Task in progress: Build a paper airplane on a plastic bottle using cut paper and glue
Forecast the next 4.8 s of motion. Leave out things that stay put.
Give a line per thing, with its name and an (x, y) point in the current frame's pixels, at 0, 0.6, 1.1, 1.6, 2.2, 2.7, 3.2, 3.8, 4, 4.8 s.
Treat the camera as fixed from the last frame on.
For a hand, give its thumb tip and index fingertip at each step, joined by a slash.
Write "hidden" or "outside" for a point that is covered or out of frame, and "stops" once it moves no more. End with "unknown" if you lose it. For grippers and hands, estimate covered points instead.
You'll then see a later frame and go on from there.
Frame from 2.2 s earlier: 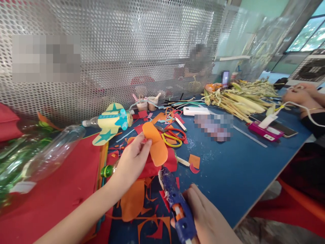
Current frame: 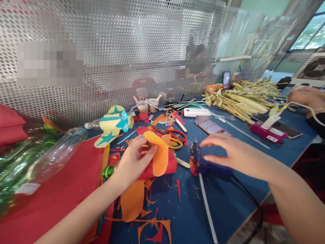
orange paper tail piece: (159, 152) (177, 145) (172, 158) (172, 159) (172, 162) (168, 158) (166, 159) (166, 158) (166, 157) (170, 164)
red-wrapped green bottle with orange wings: (147, 169) (152, 165) (147, 163) (147, 163) (149, 162) (151, 160) (152, 159) (150, 164) (149, 166) (141, 171)
left hand: (157, 147)/(156, 147) (155, 168)/(160, 155) (156, 165)/(158, 154) (155, 164)/(159, 152) (162, 158)/(163, 153) (163, 158)/(162, 149) (163, 156)/(164, 149) (162, 156)/(162, 154) (159, 151)/(156, 148) (119, 181)/(118, 164)
right hand: (202, 159)/(199, 150) (174, 141)/(172, 140) (170, 156)/(170, 155) (170, 155)/(172, 156) (170, 154)/(170, 155) (170, 155)/(171, 152) (172, 140)/(172, 145) (170, 154)/(175, 151) (170, 154)/(176, 151) (169, 161)/(169, 152)

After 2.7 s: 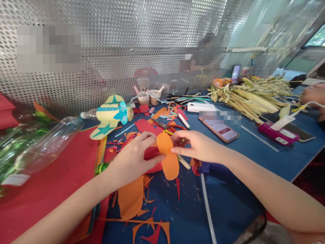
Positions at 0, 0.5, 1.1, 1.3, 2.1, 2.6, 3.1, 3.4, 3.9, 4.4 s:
orange paper tail piece: (168, 155) (165, 156) (165, 154) (165, 153) (170, 161) (165, 146) (164, 144) (164, 144) (151, 131) (132, 130)
red-wrapped green bottle with orange wings: (150, 157) (150, 157) (148, 162) (147, 164) (138, 168) (134, 155) (134, 155) (135, 156) (123, 147) (107, 142)
left hand: (162, 155)/(162, 146) (163, 153)/(165, 146) (162, 153)/(162, 151) (159, 149)/(156, 145) (114, 177)/(113, 159) (113, 169)/(105, 154) (115, 170)/(109, 155) (115, 174)/(110, 156) (104, 166)/(97, 152) (89, 157)/(82, 147)
right hand: (171, 153)/(172, 150) (174, 136)/(174, 142) (170, 152)/(176, 149) (170, 152)/(177, 149) (170, 159)/(170, 150) (169, 149)/(165, 140) (169, 146)/(164, 143) (171, 146)/(166, 146) (168, 143)/(168, 135) (167, 147)/(166, 141)

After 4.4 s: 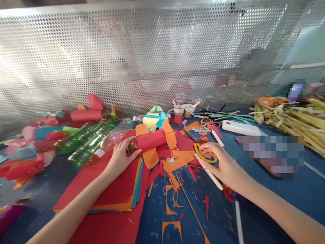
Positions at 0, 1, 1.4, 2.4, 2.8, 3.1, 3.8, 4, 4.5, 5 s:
orange paper tail piece: (169, 135) (170, 133) (170, 133) (170, 133) (169, 132) (176, 140) (179, 144) (179, 145) (179, 148) (181, 156)
red-wrapped green bottle with orange wings: (151, 140) (151, 139) (151, 139) (151, 139) (151, 140) (157, 143) (159, 146) (159, 145) (159, 147) (158, 149)
rectangular orange paper strip: (181, 161) (181, 161) (181, 161) (193, 147) (176, 150) (154, 130) (156, 140) (157, 139) (155, 141) (155, 145)
left hand: (139, 149)/(136, 140) (139, 146)/(138, 137) (173, 197)/(184, 180) (157, 155)/(160, 151) (139, 145)/(134, 131) (145, 151)/(142, 136) (145, 154)/(148, 143) (145, 154)/(149, 144) (145, 155)/(148, 145) (146, 158)/(150, 149)
right hand: (202, 158)/(201, 152) (260, 205)/(248, 183) (210, 169)/(205, 159) (202, 141)/(197, 143) (185, 141)/(183, 142) (164, 125)/(162, 125) (158, 134)/(158, 131) (159, 134)/(158, 131) (162, 135)/(163, 137) (164, 143)/(162, 142)

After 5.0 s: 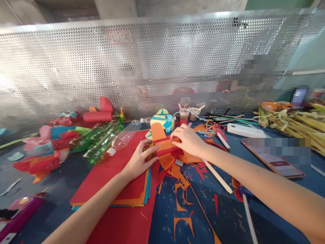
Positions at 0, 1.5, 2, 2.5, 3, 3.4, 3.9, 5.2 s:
blue hot glue gun: (243, 190) (256, 179) (211, 154) (195, 152) (190, 152) (191, 151) (189, 152) (198, 147)
orange paper tail piece: (189, 156) (197, 140) (199, 133) stops
red-wrapped green bottle with orange wings: (167, 148) (179, 148) (179, 150) (179, 153) (178, 154) (179, 154) (179, 155) (180, 152)
rectangular orange paper strip: (164, 144) (207, 160) stops
left hand: (156, 156)/(160, 148) (167, 148)/(160, 145) (171, 155)/(171, 147) (173, 157)/(172, 149) stops
right hand: (172, 142)/(171, 142) (266, 189)/(256, 177) (207, 159)/(211, 174) (190, 159)/(202, 174) (186, 160)/(197, 173) (188, 157)/(200, 169) (185, 159)/(196, 172) (193, 152)/(204, 165)

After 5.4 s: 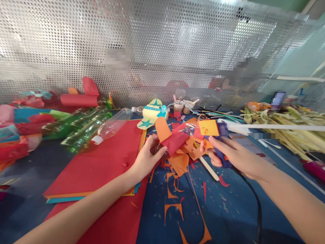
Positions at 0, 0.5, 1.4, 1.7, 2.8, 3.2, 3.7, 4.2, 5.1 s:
blue hot glue gun: (216, 133) (294, 156) (239, 169) (238, 173) stops
orange paper tail piece: (192, 141) (196, 135) (199, 131) (195, 128) (195, 119) (202, 121) (219, 149) (219, 151) hidden
red-wrapped green bottle with orange wings: (174, 142) (174, 139) (175, 137) (173, 137) (172, 134) (176, 136) (183, 150) (185, 150) hidden
rectangular orange paper strip: (198, 152) (198, 152) (198, 152) (198, 152) (202, 140) (204, 160) (198, 141) (180, 146) (177, 143)
left hand: (165, 147)/(164, 140) (164, 145)/(160, 145) (162, 140)/(155, 137) (159, 137)/(152, 137) (157, 136)/(148, 135) (159, 138)/(152, 135) (170, 155)/(162, 141) (171, 155)/(165, 140) unknown
right hand: (206, 137)/(204, 150) (287, 152)/(260, 163) (242, 175)/(239, 169) (237, 173)/(231, 162) (209, 140)/(205, 137) (210, 152)/(208, 150) (211, 134)/(209, 136) (186, 139)/(185, 140) (183, 137)/(181, 140)

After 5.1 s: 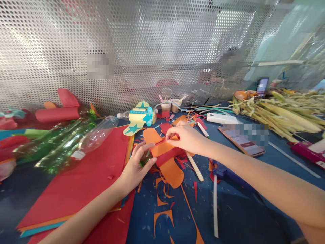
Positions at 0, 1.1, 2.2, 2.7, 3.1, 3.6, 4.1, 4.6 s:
blue hot glue gun: (224, 172) (223, 168) (250, 161) (241, 169) (202, 164) (184, 170) (190, 164) (184, 164)
red-wrapped green bottle with orange wings: hidden (167, 148) (168, 150) (164, 155) stops
rectangular orange paper strip: (163, 147) (165, 146) (166, 147) (159, 146) (156, 148) (150, 146) (153, 148) (152, 150)
right hand: (168, 140)/(167, 143) (229, 178)/(226, 164) (239, 165)/(236, 158) (225, 173)/(217, 171) (197, 174)/(200, 188) (181, 180)/(187, 191) (188, 174)/(200, 194) (184, 172)/(194, 187)

